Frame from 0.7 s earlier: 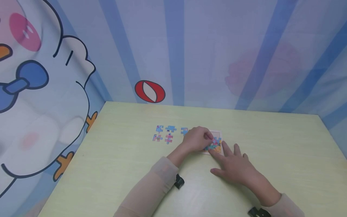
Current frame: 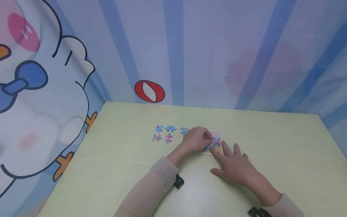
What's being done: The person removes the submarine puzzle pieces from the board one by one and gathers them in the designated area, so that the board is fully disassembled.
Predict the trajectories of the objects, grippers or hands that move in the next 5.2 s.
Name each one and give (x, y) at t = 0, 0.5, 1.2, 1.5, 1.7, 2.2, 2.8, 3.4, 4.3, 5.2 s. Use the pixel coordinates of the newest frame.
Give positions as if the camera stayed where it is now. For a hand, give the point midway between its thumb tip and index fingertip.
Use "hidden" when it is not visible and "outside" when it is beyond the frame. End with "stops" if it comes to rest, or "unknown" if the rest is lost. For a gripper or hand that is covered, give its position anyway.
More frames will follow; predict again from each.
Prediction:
pink and blue edge puzzle piece: (215, 142) (210, 139) (185, 138) (183, 140) (182, 140) (184, 141) hidden hidden hidden hidden
blue and orange corner puzzle piece: hidden (201, 147) (201, 147) (201, 147) (201, 147) (201, 147) (201, 147) (201, 147) (201, 147) (182, 145)
left hand: (208, 138) (203, 135) (181, 135) (177, 137) (177, 136) (181, 135) (196, 142) (196, 144) (196, 143) (177, 139)

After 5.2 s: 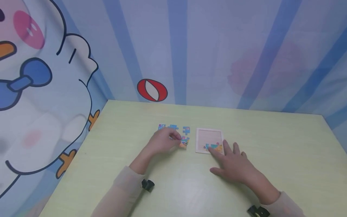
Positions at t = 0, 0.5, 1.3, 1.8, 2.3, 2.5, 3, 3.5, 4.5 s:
blue and orange corner puzzle piece: (184, 144) (161, 147) (157, 147) stops
left hand: (180, 138) (159, 142) (155, 141) (170, 139) (193, 140) (198, 142) (203, 145) stops

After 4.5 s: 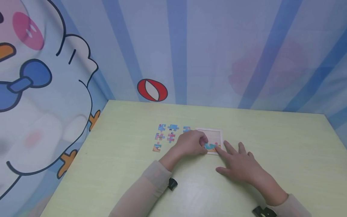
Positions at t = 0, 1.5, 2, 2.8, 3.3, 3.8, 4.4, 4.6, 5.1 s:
teal edge puzzle piece with sandy strip: (210, 147) (179, 148) (170, 149) stops
left hand: (204, 144) (175, 142) (167, 144) (176, 141) (193, 139) (206, 141) (211, 143) stops
right hand: (212, 153) (211, 153) (211, 153) (211, 154) (210, 160) stops

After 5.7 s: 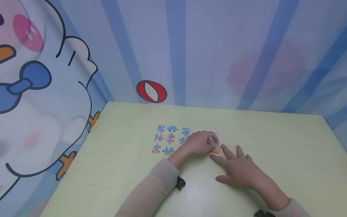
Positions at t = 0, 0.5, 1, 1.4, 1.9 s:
yellow-orange and blue corner puzzle piece: (217, 149) (208, 145) (188, 144) (182, 148) (183, 151)
left hand: (211, 143) (203, 138) (186, 138) (179, 142) (178, 144)

